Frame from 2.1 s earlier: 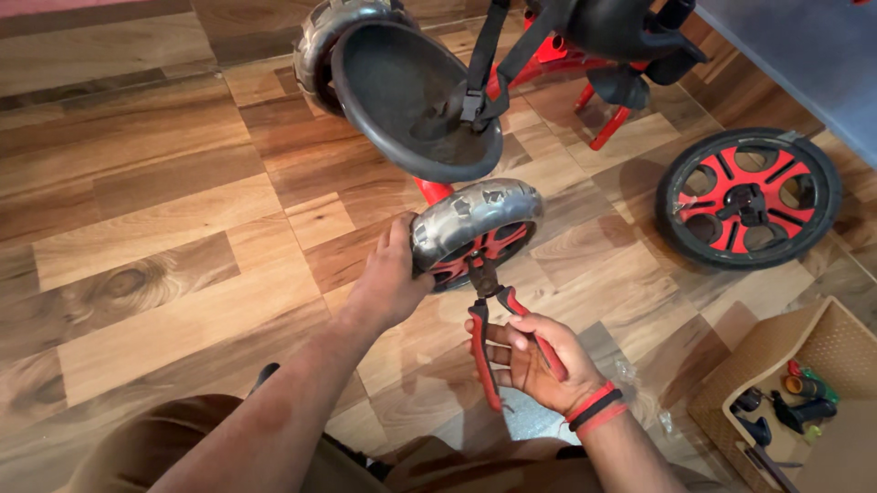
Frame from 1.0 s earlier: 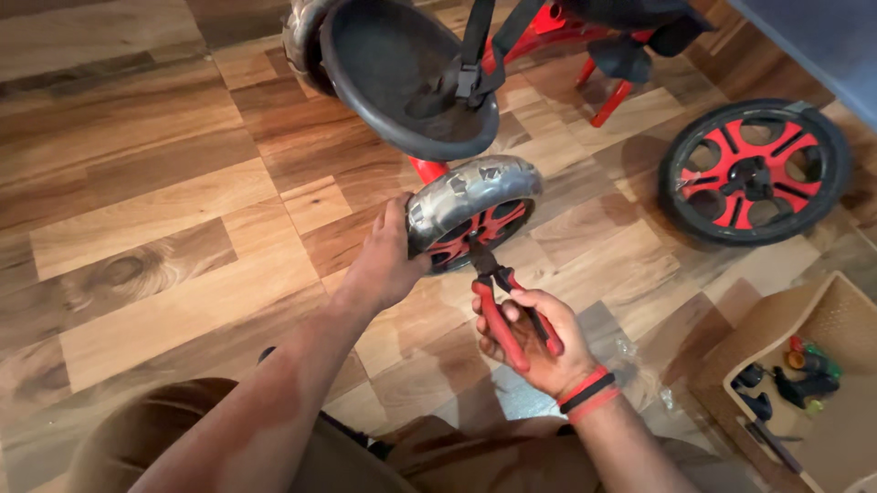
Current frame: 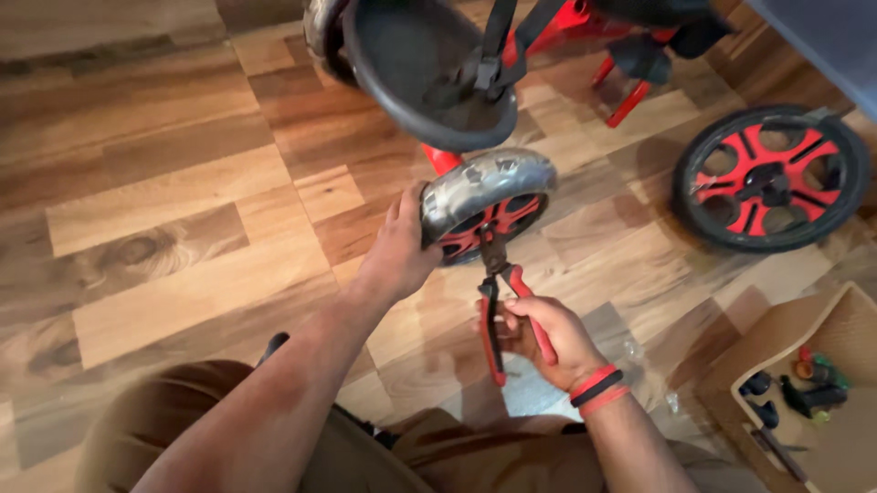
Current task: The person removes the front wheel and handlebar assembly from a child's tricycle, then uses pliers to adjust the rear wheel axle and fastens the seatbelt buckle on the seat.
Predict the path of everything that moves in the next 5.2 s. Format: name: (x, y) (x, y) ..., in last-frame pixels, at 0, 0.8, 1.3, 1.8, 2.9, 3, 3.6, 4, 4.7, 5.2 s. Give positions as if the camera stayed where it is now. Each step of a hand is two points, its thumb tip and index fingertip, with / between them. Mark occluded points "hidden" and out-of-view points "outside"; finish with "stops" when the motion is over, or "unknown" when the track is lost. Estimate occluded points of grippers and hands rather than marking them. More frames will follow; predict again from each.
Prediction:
right hand: (516, 304)/(510, 320) (493, 311)/(484, 315) (532, 278)/(529, 305) (491, 315)/(480, 318) (486, 309)/(478, 315) (485, 311)/(481, 320) (501, 295)/(492, 304) (495, 309)/(488, 308) (505, 300)/(486, 302) (486, 315)/(482, 323)

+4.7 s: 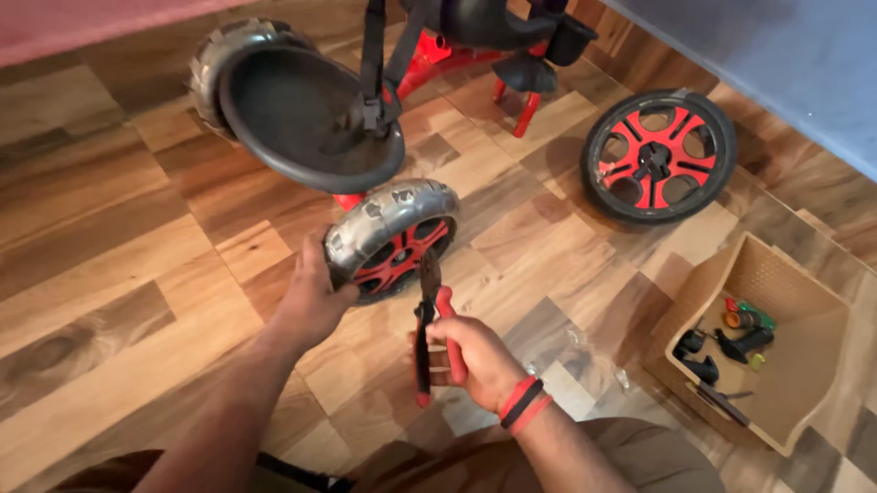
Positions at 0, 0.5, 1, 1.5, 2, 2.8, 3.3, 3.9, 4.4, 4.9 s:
red and black pliers: (433, 315) (425, 321) (426, 324) (422, 330) (426, 323) (422, 332) (433, 319) (429, 323) (423, 326) (420, 330)
right hand: (436, 326)/(419, 332) (421, 345)/(420, 354) (422, 342)/(424, 357) (423, 342)/(408, 351) (427, 340)/(420, 348) (422, 350)/(416, 356) (428, 335)/(439, 352) (430, 345)/(438, 355) (437, 324)/(447, 344) (420, 340)/(408, 351)

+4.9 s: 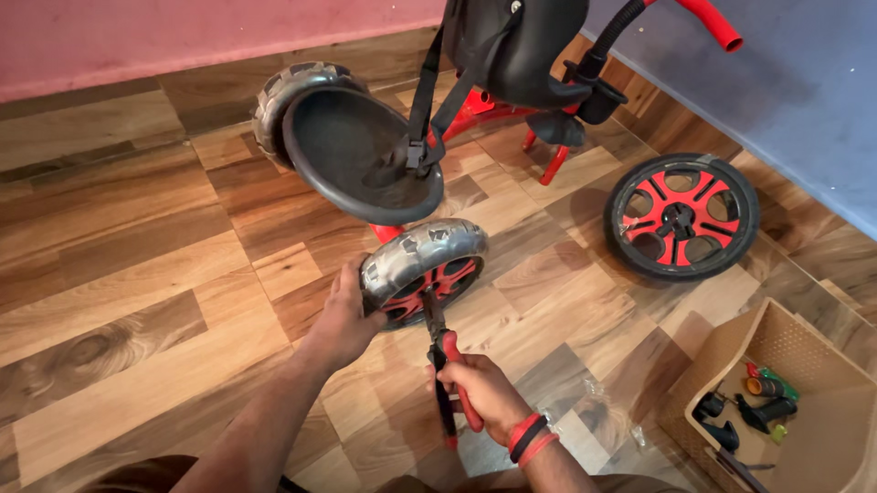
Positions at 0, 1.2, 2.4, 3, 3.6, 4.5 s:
red and black pliers: (444, 356) (458, 344) (452, 347) stops
right hand: (443, 366)/(431, 376) (479, 337)/(489, 361) (450, 363)/(444, 371) (459, 352)/(468, 369) (453, 365)/(449, 378) (452, 365)/(463, 381)

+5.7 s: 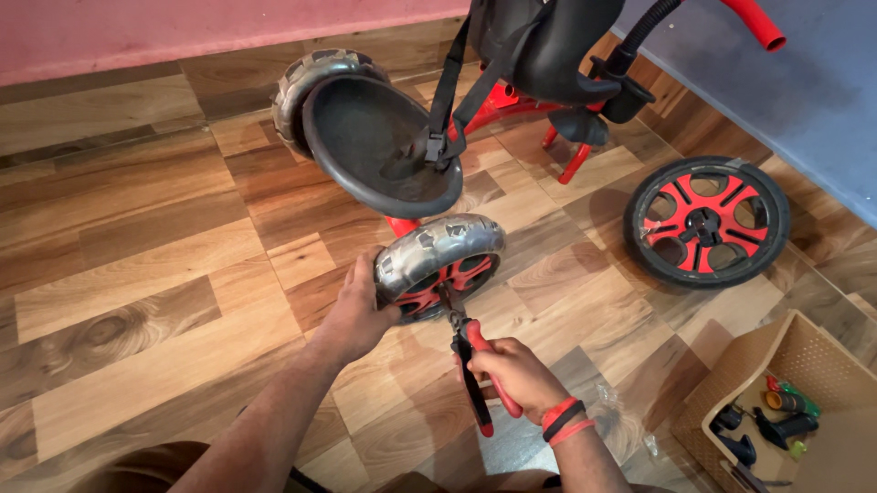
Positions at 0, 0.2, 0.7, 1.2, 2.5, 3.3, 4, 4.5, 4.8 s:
right hand: (472, 363)/(458, 369) (474, 360)/(460, 367) (474, 363)/(462, 369) (470, 362)/(475, 378) (476, 362)/(468, 372) (476, 363)/(473, 371) (472, 360)/(474, 375) (471, 349)/(479, 368) (483, 339)/(481, 360)

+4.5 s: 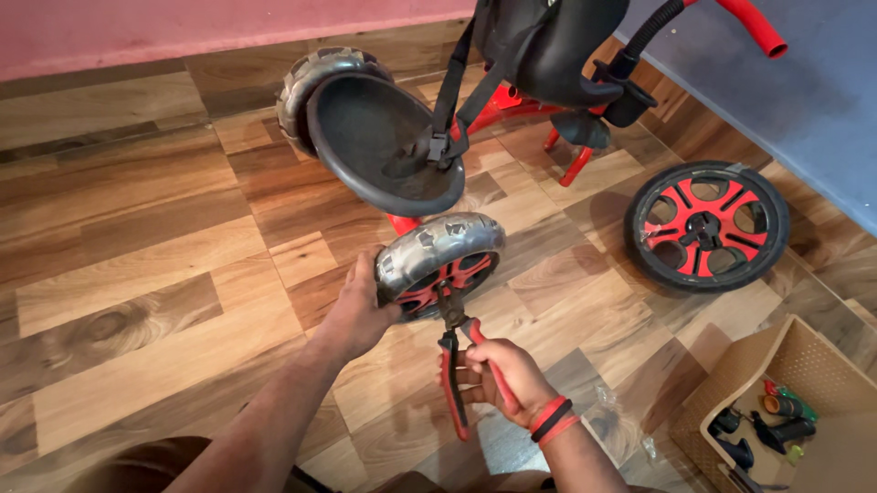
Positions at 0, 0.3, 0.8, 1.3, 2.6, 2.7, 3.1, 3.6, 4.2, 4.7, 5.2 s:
red and black pliers: (463, 348) (466, 346) (468, 344) (457, 347) (467, 367) stops
red and black child's tricycle: (440, 147) (441, 148) (442, 147) (442, 148) (446, 162) (446, 160) (448, 159) (459, 160) (466, 167) stops
left hand: (396, 310)/(385, 248) (396, 311)/(383, 246) (398, 310)/(382, 244) (398, 310)/(385, 247) (427, 336)/(420, 273) (429, 336)/(419, 279) (426, 328)/(412, 268) (429, 334)/(433, 269) (466, 361)/(461, 290) (434, 297)/(424, 245) (439, 308)/(436, 238)
right hand: (473, 348)/(481, 367) (486, 338)/(484, 359) (470, 364)/(477, 379) (461, 354)/(456, 368) (463, 310)/(460, 305) (466, 309)/(464, 306) (464, 318)/(463, 300) (431, 327)/(464, 284) (460, 322)/(470, 306) (466, 311)/(532, 252) (440, 257)/(449, 215)

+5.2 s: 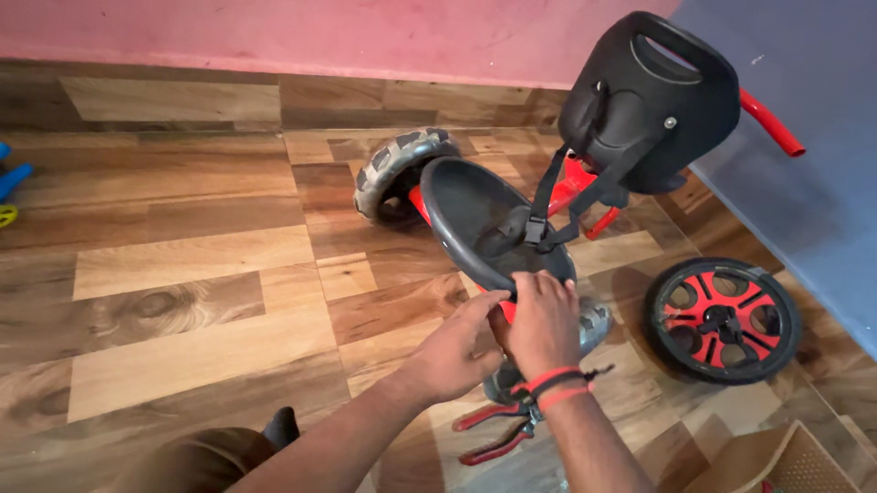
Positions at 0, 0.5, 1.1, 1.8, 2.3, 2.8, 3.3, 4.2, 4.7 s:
red and black child's tricycle: (537, 229) (538, 229) (502, 236) (496, 240) (491, 245) (479, 246) stops
left hand: (497, 356)/(504, 290) (465, 305)/(462, 263) (485, 359)/(474, 341) (426, 363)/(419, 308) (453, 382)/(428, 361) (455, 316)/(440, 291) (433, 316)/(413, 271) (437, 315)/(417, 273) (438, 318)/(421, 272)
right hand: (498, 307)/(514, 270) (499, 303)/(513, 307) (523, 353)/(524, 331) (501, 370)/(519, 332) (535, 380)/(543, 320) (488, 302)/(498, 290) (458, 285)/(477, 291) (465, 273)/(474, 294) (457, 307)/(483, 300)

